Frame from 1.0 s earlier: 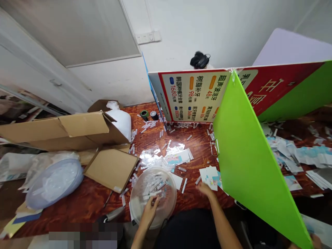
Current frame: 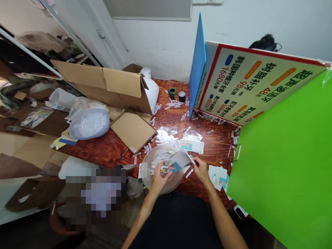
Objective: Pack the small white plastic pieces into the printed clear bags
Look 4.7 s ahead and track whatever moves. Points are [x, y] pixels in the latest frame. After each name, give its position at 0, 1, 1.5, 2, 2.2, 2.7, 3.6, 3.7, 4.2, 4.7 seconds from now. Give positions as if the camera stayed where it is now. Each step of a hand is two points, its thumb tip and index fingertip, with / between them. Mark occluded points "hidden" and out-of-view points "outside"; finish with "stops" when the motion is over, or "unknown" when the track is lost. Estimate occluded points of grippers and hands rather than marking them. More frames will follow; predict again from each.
clear bag with white and teal print: [179, 161] [159, 172] [134, 189] [131, 203] [127, 190] [153, 176] [187, 185] [184, 190] [180, 199] [171, 195]
clear bag with white and teal print: hidden hidden [199, 152] [195, 158] stops
left hand: [171, 171]/[165, 161] [154, 174]/[157, 175] [133, 191]/[138, 192] [129, 203]/[129, 198] [128, 194]/[133, 188] [152, 172]/[155, 174] [185, 183]/[185, 164] [183, 186]/[184, 166] [178, 193]/[182, 179] [171, 181]/[175, 176]
right hand: [192, 162]/[190, 162] [168, 174]/[171, 171] [190, 158]/[188, 161] [164, 166]/[164, 165] [153, 174]/[155, 172] [155, 179]/[156, 178] [213, 171]/[210, 166] [210, 172]/[208, 167] [191, 177]/[193, 178] [182, 187]/[182, 185]

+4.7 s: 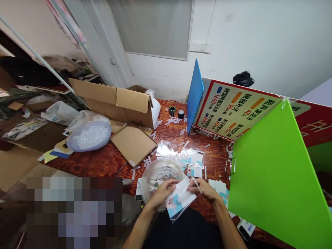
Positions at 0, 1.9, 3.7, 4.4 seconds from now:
clear bag with white and teal print: [180, 199] hidden [197, 215] [208, 209]

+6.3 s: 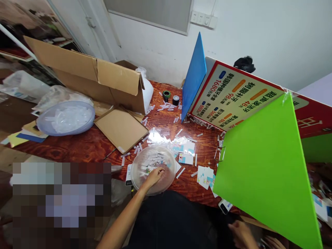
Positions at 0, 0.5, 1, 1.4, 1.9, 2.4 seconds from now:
clear bag with white and teal print: [186, 158] [186, 158] [186, 158] [186, 164] [168, 184] [165, 182]
left hand: [162, 171]/[165, 171] [165, 162]/[164, 161] [153, 172]/[153, 174] [165, 168]/[165, 166] [169, 175]/[169, 171] [163, 176]/[157, 172]
right hand: [231, 224]/[235, 231] [201, 208]/[202, 210] [190, 155]/[194, 159] [192, 161]/[191, 160] [172, 171]/[169, 168] [182, 160]/[179, 159]

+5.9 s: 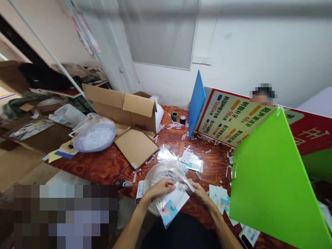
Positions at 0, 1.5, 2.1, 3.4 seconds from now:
clear bag with white and teal print: [173, 204] [184, 195] [188, 190] hidden
left hand: [177, 188]/[175, 192] [186, 175]/[186, 182] [190, 177]/[187, 184] [179, 183]/[180, 183]
right hand: [187, 187]/[182, 184] [205, 177]/[191, 185] [205, 181]/[201, 181] [216, 230]/[218, 231]

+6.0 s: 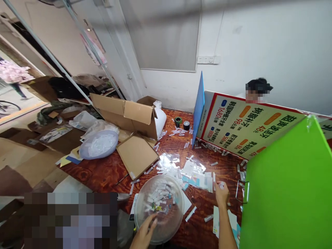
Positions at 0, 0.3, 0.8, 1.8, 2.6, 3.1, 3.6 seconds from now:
clear bag with white and teal print: [202, 181] [174, 200] outside outside outside outside outside
left hand: [157, 220]/[158, 214] [178, 210]/[175, 187] [169, 217]/[167, 216] [165, 220]/[165, 227] [156, 242]/[164, 228] [143, 248]/[154, 236] outside/[115, 245]
right hand: [215, 182]/[215, 184] [188, 200]/[191, 197] [184, 207]/[180, 199] [176, 218]/[175, 213] [162, 237]/[159, 230] [151, 241]/[153, 236] unknown

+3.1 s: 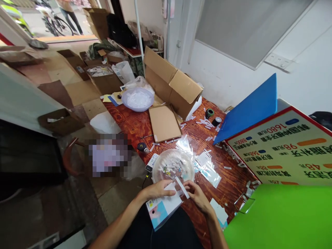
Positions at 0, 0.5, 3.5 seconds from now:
clear bag with white and teal print: [164, 206] [139, 195] hidden
left hand: [177, 194]/[179, 190] [144, 181]/[145, 179] [204, 193]/[204, 191]

